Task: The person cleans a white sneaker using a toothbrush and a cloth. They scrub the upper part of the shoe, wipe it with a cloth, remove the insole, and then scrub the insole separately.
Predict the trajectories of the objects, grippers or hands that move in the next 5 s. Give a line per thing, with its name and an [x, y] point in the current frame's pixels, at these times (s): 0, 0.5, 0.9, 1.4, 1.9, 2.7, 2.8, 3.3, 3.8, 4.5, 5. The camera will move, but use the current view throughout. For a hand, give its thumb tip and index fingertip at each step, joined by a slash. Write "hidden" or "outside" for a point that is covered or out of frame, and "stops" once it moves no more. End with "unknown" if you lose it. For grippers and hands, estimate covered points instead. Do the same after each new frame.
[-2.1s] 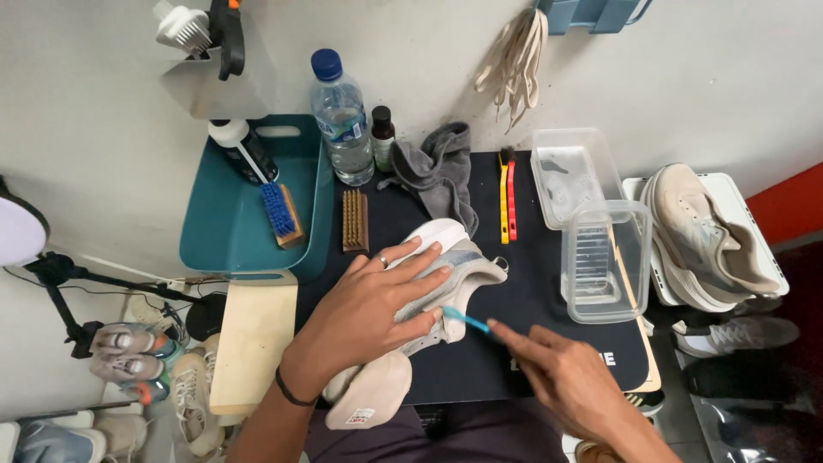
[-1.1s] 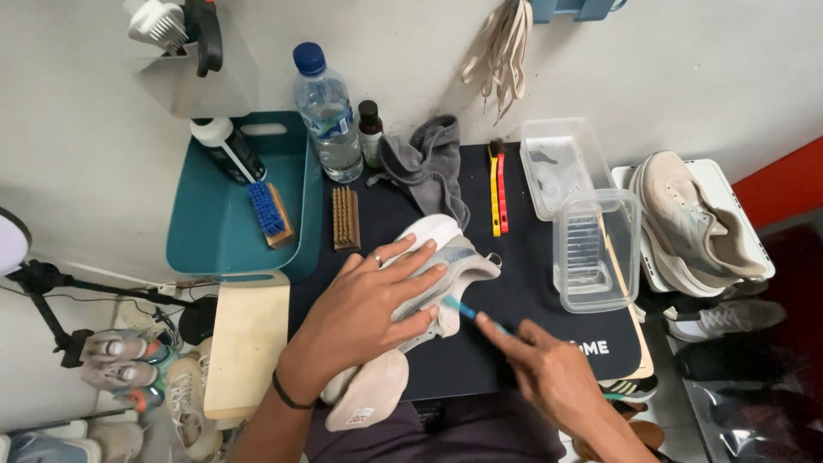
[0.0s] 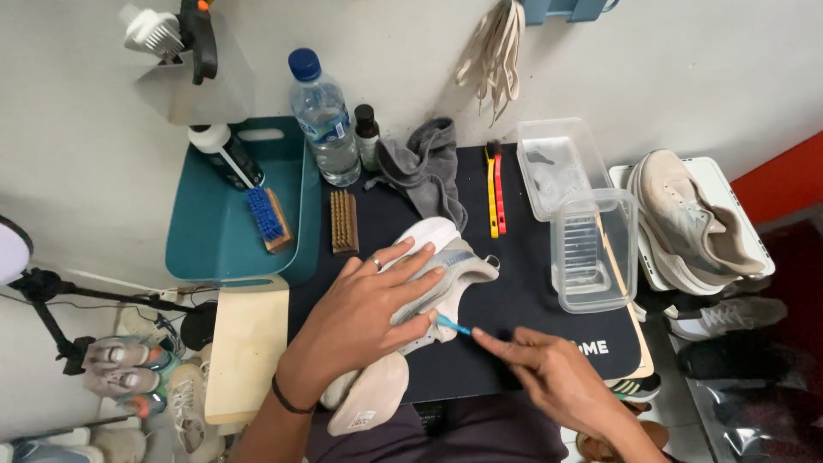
white sneaker: [404, 309] [401, 308] [398, 307] [398, 308] [401, 310] [404, 312] [405, 310] [400, 305] [401, 309] [388, 296] [385, 293]
blue toothbrush: [489, 338] [492, 322] [484, 330] [500, 303] [504, 329] [488, 346] [486, 346] [510, 334] [494, 319] [490, 327] [496, 312]
left hand: [434, 318]/[443, 275] [431, 315]/[439, 276] [426, 313]/[436, 275] [421, 310]/[433, 269] [430, 315]/[438, 275] [432, 317]/[438, 278] [434, 317]/[440, 277] [424, 309]/[434, 271] [412, 310]/[431, 282] [441, 332]/[410, 312] [422, 330]/[406, 334]
right hand: [517, 362]/[472, 327] [520, 345]/[485, 312] [508, 353]/[474, 319] [527, 331]/[498, 296] [528, 350]/[495, 323] [515, 364]/[481, 338] [512, 370]/[479, 339] [541, 355]/[510, 327] [526, 334]/[499, 310] [521, 337]/[490, 319] [533, 321]/[497, 303]

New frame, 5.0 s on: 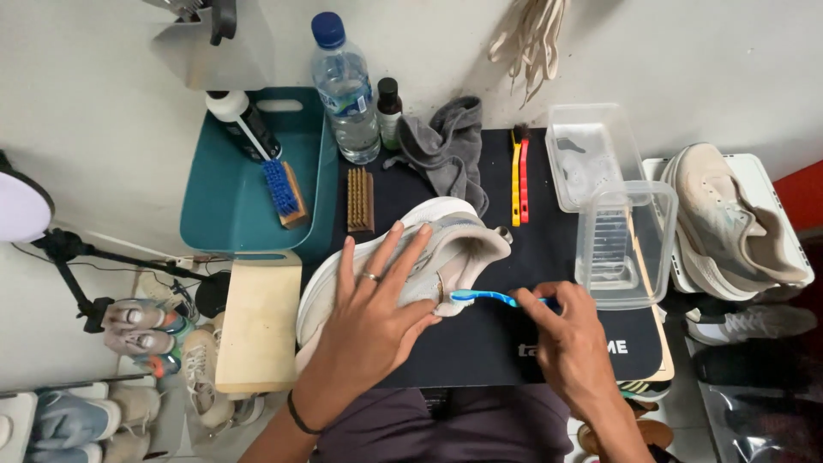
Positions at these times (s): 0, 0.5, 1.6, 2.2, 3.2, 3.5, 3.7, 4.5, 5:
white sneaker: [401, 274] [393, 274] [382, 272] [380, 274] [379, 278] [379, 276] [380, 278] [391, 280] [399, 284]
blue toothbrush: [513, 301] [488, 307] [504, 287] [495, 289] [489, 295] [495, 283] [498, 284] [505, 314] [502, 346]
left hand: [437, 315]/[420, 318] [428, 299]/[413, 314] [422, 296]/[413, 306] [421, 300]/[411, 308] [420, 300]/[403, 311] [421, 300]/[411, 306] [423, 304]/[413, 310] [425, 313]/[413, 326] [435, 318]/[426, 326]
right hand: [551, 314]/[516, 292] [536, 320]/[493, 298] [547, 306]/[509, 277] [540, 299]/[499, 278] [540, 314]/[490, 286] [545, 299]/[501, 274] [555, 308]/[506, 276] [547, 342]/[512, 306] [530, 370]/[501, 338]

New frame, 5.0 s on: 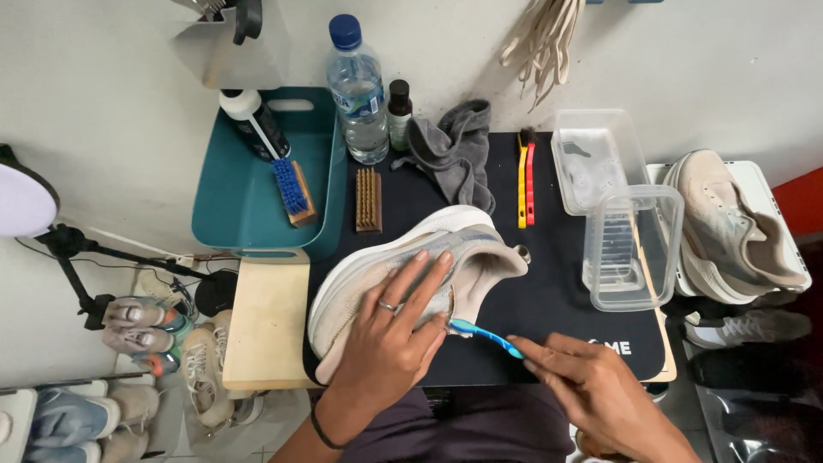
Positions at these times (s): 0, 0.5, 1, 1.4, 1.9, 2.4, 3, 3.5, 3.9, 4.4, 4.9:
blue toothbrush: [509, 346] [506, 331] [506, 331] [517, 315] [512, 335] [524, 321] [539, 322] [534, 225] [514, 185] [506, 204] [506, 204]
right hand: [537, 369]/[508, 338] [533, 349]/[511, 316] [540, 360]/[515, 319] [552, 350]/[527, 306] [531, 361]/[517, 324] [554, 349]/[527, 310] [547, 337]/[537, 306] [532, 260]/[536, 226] [501, 226]/[523, 199] [475, 199]/[481, 186] [528, 122]/[535, 118]

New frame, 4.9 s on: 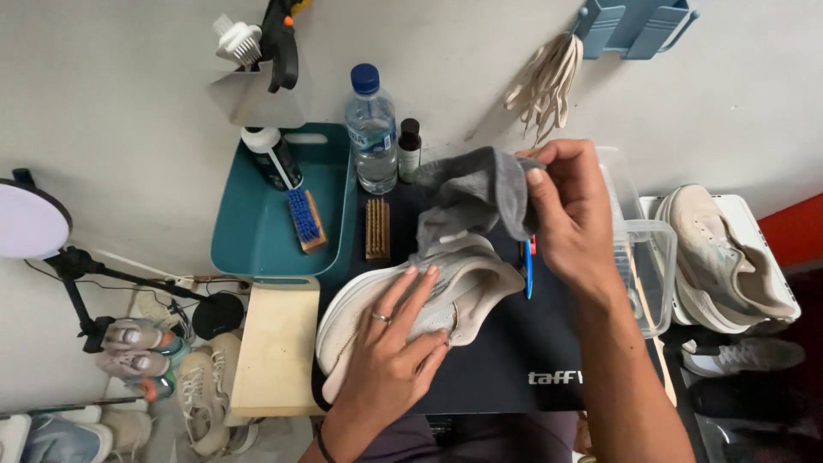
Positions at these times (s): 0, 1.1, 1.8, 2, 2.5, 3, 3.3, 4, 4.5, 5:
gray cloth: [476, 197] [515, 367] [491, 363] [513, 366] [505, 363] [532, 367] [491, 357] [457, 371] [461, 373] [463, 376]
left hand: [446, 338]/[437, 348] [444, 333]/[431, 348] [439, 331]/[432, 341] [441, 330]/[430, 342] [443, 332]/[432, 344] [443, 334]/[432, 344] [444, 336]/[433, 345] [430, 344]/[424, 354] [456, 351]/[452, 320] [457, 338]/[447, 339]
right hand: [535, 168]/[541, 164] [562, 326]/[564, 320] [498, 353]/[504, 341] [551, 336]/[549, 324] [533, 320]/[549, 331] [571, 363]/[564, 361] [486, 356]/[482, 324] [474, 331]/[458, 329] [476, 332]/[456, 328] [477, 336]/[470, 327]

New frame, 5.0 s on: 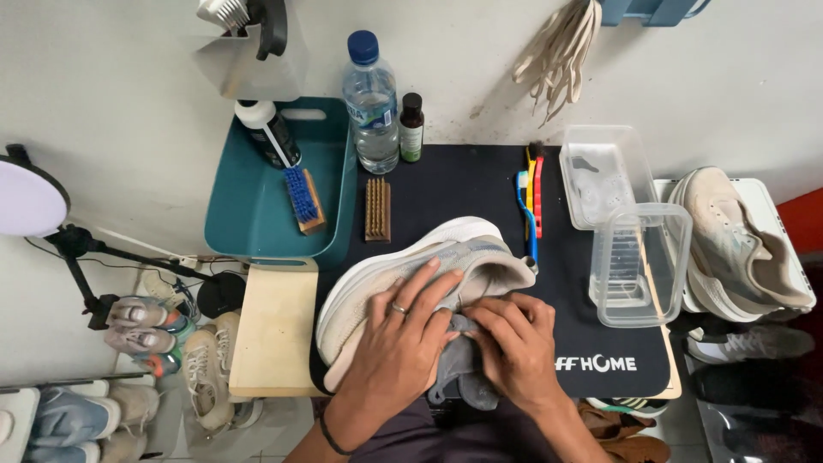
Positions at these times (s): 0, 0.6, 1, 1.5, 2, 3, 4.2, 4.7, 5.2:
gray cloth: [460, 363] [499, 345] [480, 341] [479, 348] [468, 342] [477, 343] [519, 346] [471, 356] [475, 348]
left hand: [456, 323]/[445, 324] [464, 344]/[428, 334] [443, 321]/[432, 341] [438, 321]/[427, 346] [439, 327]/[435, 341] [437, 326]/[428, 346] [439, 326]/[426, 349] [443, 329]/[431, 353] [439, 338]/[433, 350]
right hand: [477, 321]/[470, 311] [545, 309]/[530, 298] [515, 314]/[486, 290] [516, 298]/[486, 285] [493, 320]/[463, 306] [502, 303]/[486, 299] [531, 358]/[576, 337] [502, 328]/[490, 289] [520, 319]/[486, 295]

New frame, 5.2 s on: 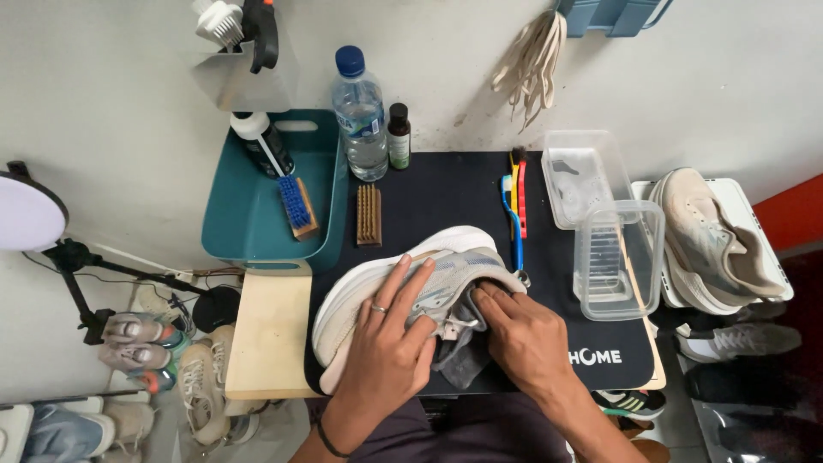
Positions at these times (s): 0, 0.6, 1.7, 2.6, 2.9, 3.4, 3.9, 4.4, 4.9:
white sneaker: [413, 301] [408, 298] [405, 291] [411, 292] [411, 298] [416, 301] [441, 316] stops
gray cloth: [463, 342] [486, 341] [448, 162] [455, 176] stops
left hand: [427, 330]/[421, 341] [423, 320]/[420, 333] [436, 314]/[425, 316] [450, 336]/[441, 287] [459, 346]/[442, 294] [459, 356]/[447, 303] [464, 339]/[439, 270] [417, 293]/[424, 275] [426, 276]/[422, 246]
right hand: [505, 313]/[472, 290] [509, 333]/[508, 331] [455, 172]/[465, 141] [519, 298]/[528, 268] [465, 327]/[467, 320] [467, 341]/[462, 305] [501, 267]/[505, 298] [487, 257]/[501, 288] [489, 251]/[496, 237]

